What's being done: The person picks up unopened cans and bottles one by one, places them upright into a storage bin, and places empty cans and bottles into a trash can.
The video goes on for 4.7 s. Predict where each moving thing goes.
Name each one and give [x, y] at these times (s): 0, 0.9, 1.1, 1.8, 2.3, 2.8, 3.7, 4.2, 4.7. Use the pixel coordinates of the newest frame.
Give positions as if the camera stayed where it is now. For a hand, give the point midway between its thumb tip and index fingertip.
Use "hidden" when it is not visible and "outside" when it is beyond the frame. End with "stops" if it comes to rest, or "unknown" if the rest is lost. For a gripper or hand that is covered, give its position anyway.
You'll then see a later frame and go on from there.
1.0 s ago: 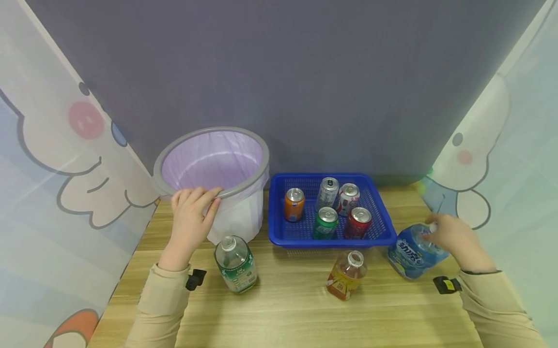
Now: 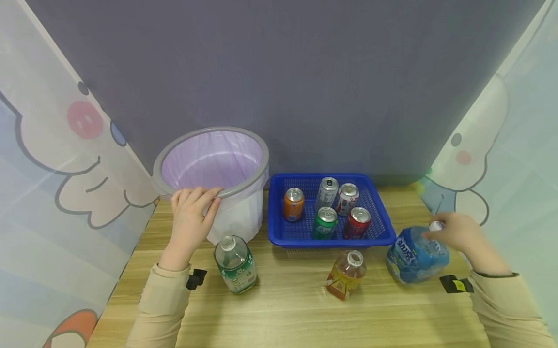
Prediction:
large blue-labeled plastic bottle: [418, 254] [407, 246] [400, 238] [366, 206] [345, 196] [331, 183] [292, 156] [273, 152] [274, 101]
right hand: [435, 233] [434, 214] [435, 207] [421, 204] [394, 202] [378, 190] [340, 169] [320, 167] [320, 168]

